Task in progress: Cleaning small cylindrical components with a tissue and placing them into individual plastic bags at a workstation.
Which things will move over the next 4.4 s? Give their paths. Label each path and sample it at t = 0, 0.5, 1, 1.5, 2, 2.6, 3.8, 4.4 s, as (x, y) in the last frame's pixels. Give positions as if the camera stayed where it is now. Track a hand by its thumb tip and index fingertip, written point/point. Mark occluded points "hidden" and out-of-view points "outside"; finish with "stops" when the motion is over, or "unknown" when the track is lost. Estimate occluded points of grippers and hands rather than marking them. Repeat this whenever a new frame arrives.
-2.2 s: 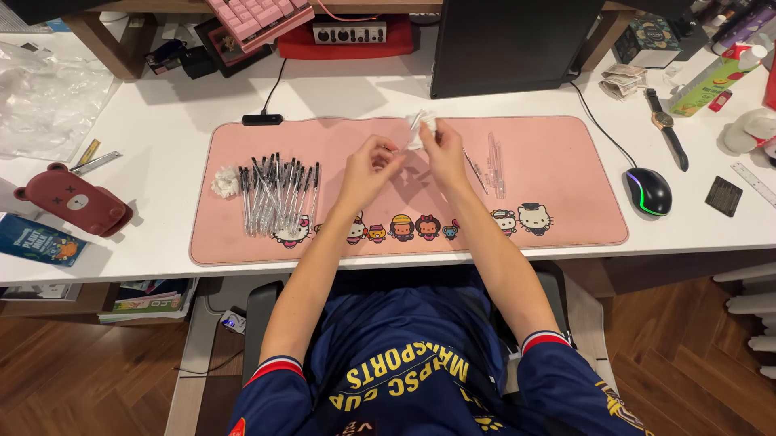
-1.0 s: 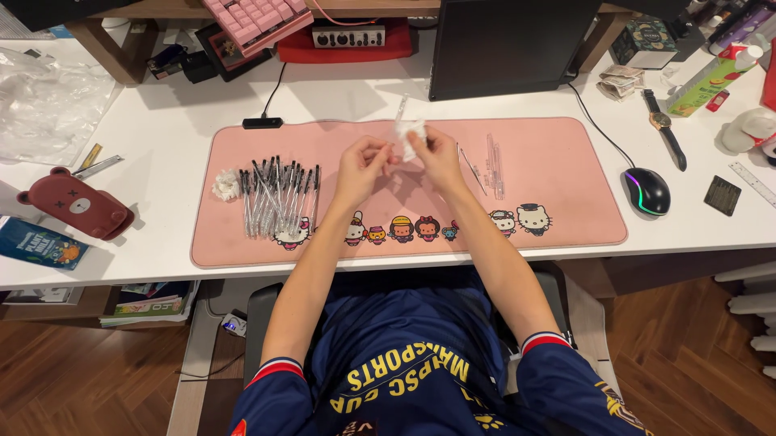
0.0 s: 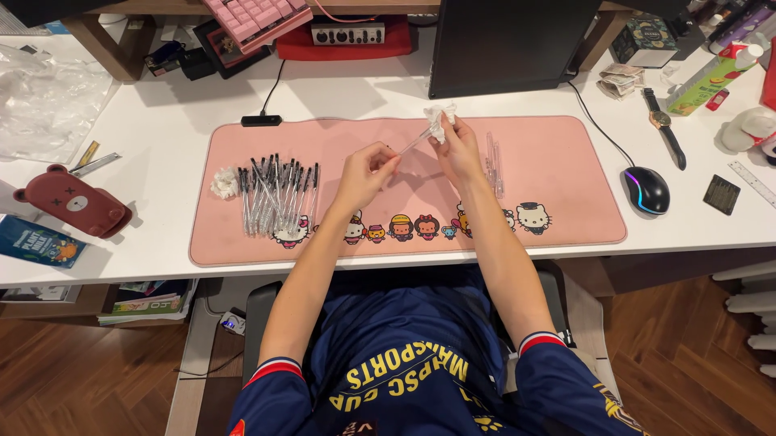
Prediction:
crumpled white tissue: (440, 121) (439, 127) (425, 119) (405, 138) (403, 146) (406, 105) (393, 101) (393, 101)
clear pen barrel: (413, 143) (412, 144) (399, 122) (408, 128) (400, 127) (366, 107) (366, 109) (377, 112)
left hand: (399, 162)/(401, 158) (397, 159)/(398, 154) (386, 144)/(394, 145) (398, 153)/(400, 159) (390, 150)/(391, 154) (366, 135)/(370, 137) (374, 136)/(368, 135) (383, 142)/(377, 138)
right hand: (440, 111)/(435, 113) (439, 120)/(437, 120) (439, 114)/(424, 116) (410, 134)/(405, 141) (400, 139)/(404, 151) (410, 102)/(404, 89) (483, 164)/(487, 162) (479, 130)/(486, 129)

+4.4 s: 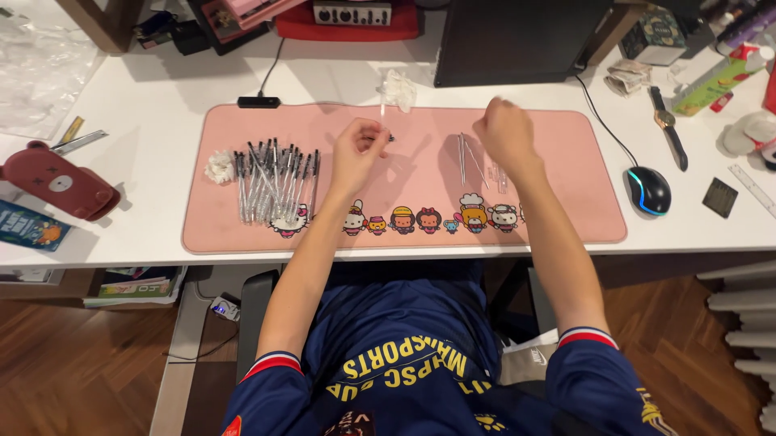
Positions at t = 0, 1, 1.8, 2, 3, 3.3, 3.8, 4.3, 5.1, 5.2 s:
clear pen barrel: (383, 99) (423, 125) (419, 128) (420, 127) (410, 130) (405, 141) (399, 155) (392, 165) (399, 174) (398, 177)
left hand: (388, 131)/(381, 127) (403, 151)/(402, 148) (402, 152)/(402, 144) (402, 152)/(401, 145) (409, 153)/(405, 148) (410, 152)/(409, 145) (408, 151)/(404, 143) (406, 155)/(400, 147) (408, 168)/(393, 170) (406, 172)/(389, 174)
right hand: (486, 123)/(493, 122) (455, 97)/(452, 101) (446, 101)/(439, 103) (444, 103)/(436, 102) (416, 121)/(421, 92) (410, 122)/(412, 105) (401, 132)/(405, 116) (402, 140)/(407, 124) (477, 145)/(484, 145) (478, 152)/(487, 153)

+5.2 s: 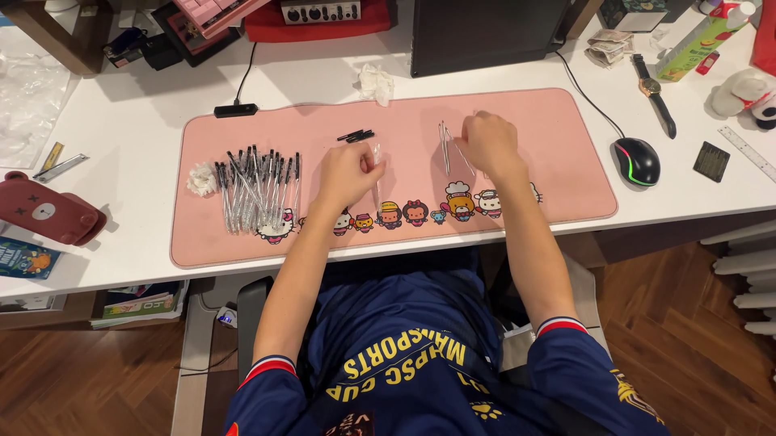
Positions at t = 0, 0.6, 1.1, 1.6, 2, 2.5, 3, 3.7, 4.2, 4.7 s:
crumpled white tissue: (376, 84) (376, 84) (376, 84) (368, 78) (371, 77) (358, 111) (392, 86) (360, 118) (359, 146) (359, 145)
thin pen refill: (462, 154) (418, 140) (379, 128) (339, 95) (343, 94) (362, 99) (382, 119) (369, 107) (346, 127) (341, 117)
left hand: (387, 167)/(370, 171) (388, 155)/(366, 166) (387, 141)/(390, 143) (348, 123)/(358, 124) (351, 125)/(362, 126) (362, 135)/(369, 136) (377, 145)/(384, 150) (369, 140)/(376, 145) (349, 119)/(356, 119) (349, 119)/(353, 116)
right hand: (460, 140)/(468, 140) (457, 139)/(466, 138) (384, 105)/(386, 107) (378, 88)/(373, 64) (382, 81)/(380, 72) (359, 119)/(357, 114) (398, 90)/(395, 89) (363, 119)/(362, 120) (356, 149)/(354, 153) (359, 145)/(357, 150)

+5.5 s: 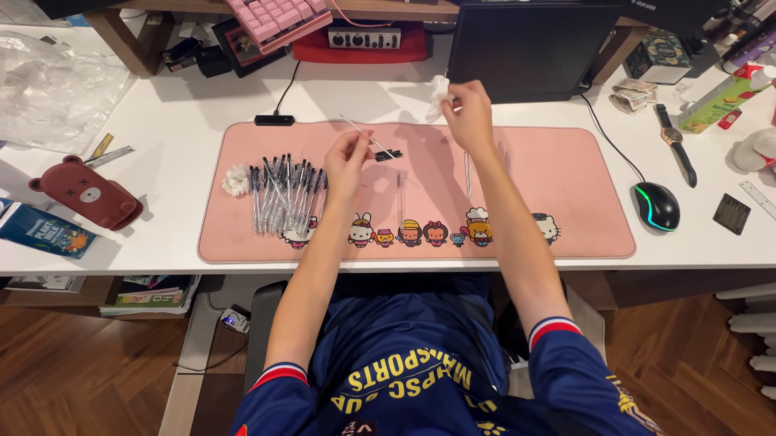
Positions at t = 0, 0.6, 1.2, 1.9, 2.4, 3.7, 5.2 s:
crumpled white tissue: (439, 94) (428, 114) stops
clear pen barrel: (400, 196) (400, 196) (399, 197) (400, 192) (400, 191) (398, 174) (400, 199)
thin pen refill: (367, 136) (386, 146) (446, 115) (445, 140) (443, 143) hidden hidden
left hand: (365, 135)/(367, 132) (383, 143)/(383, 140) (414, 181)/(391, 191) (415, 176)/(411, 182) (415, 179)/(410, 184) (412, 162)/(408, 167) (363, 150)/(369, 152)
right hand: (445, 104)/(446, 90) (401, 155)/(401, 143) (456, 116)/(450, 111) (477, 109)/(476, 101) (470, 113)/(467, 103) (417, 143)/(406, 131) (441, 115)/(438, 117)

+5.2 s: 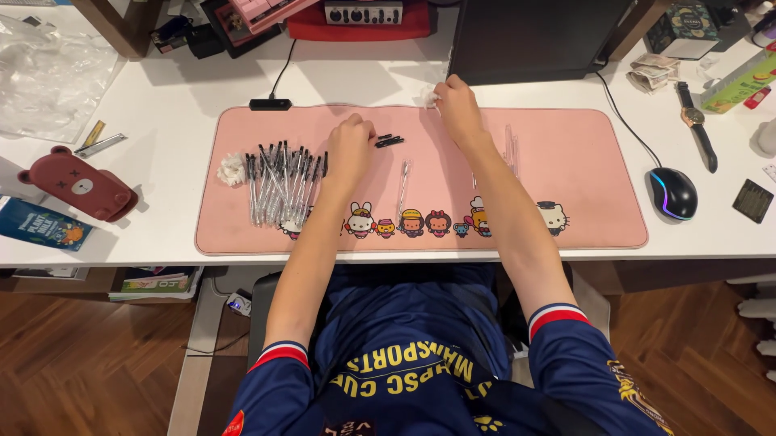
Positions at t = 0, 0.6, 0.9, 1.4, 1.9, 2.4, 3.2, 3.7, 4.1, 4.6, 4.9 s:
crumpled white tissue: (430, 97) (429, 102) (419, 113) (418, 115) (426, 119) (411, 123) (410, 154) (409, 142) (441, 109) (429, 123) (429, 123)
black pen cap: (382, 137) (401, 112) hidden hidden hidden hidden hidden (400, 131) (397, 118) (408, 145) (405, 152)
left hand: (364, 139)/(370, 141) (393, 120)/(391, 120) (417, 135)/(416, 126) (414, 140)/(412, 135) (413, 134)/(415, 140) (409, 134)/(407, 131) (406, 131)/(409, 124) (397, 125)/(397, 118) (384, 113)/(375, 101) (412, 135)/(408, 126) (410, 134)/(403, 128)
right hand: (447, 100)/(443, 102) (431, 108)/(429, 100) (421, 116)/(418, 113) (417, 117)/(414, 118) (424, 114)/(425, 131) (413, 126)/(412, 127) (405, 145)/(410, 156) (411, 133)/(413, 144) (435, 122)/(449, 102) (409, 135)/(410, 120) (404, 148)/(406, 124)

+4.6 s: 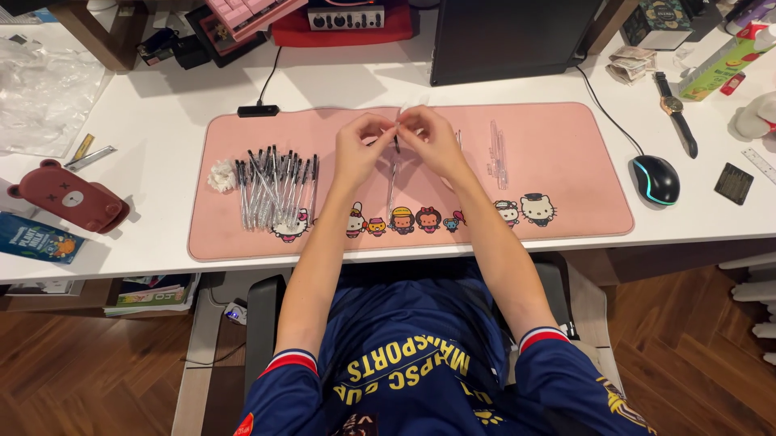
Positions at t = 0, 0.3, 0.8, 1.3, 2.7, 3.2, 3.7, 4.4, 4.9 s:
clear pen barrel: (392, 187) (392, 187) (392, 187) (394, 173) (391, 151) (387, 149) (392, 137) (366, 128) (373, 131)
black pen cap: (396, 142) (393, 148) (408, 132) (418, 120) (403, 130) (395, 131) (419, 111) (398, 132) (392, 146)
left hand: (400, 132)/(395, 123) (397, 131)/(390, 125) (398, 141)/(383, 146) (400, 174)/(385, 182) (399, 153)/(389, 160) (398, 150)/(387, 156) (394, 146)/(389, 141) (350, 120)/(355, 121) (372, 127)/(374, 125)
right hand: (396, 132)/(397, 117) (392, 144)/(392, 120) (406, 124)/(405, 107) (425, 105)/(427, 96) (410, 114)/(405, 113) (397, 128)/(394, 116) (415, 114)/(425, 88) (413, 121)/(400, 123) (393, 144)/(380, 136)

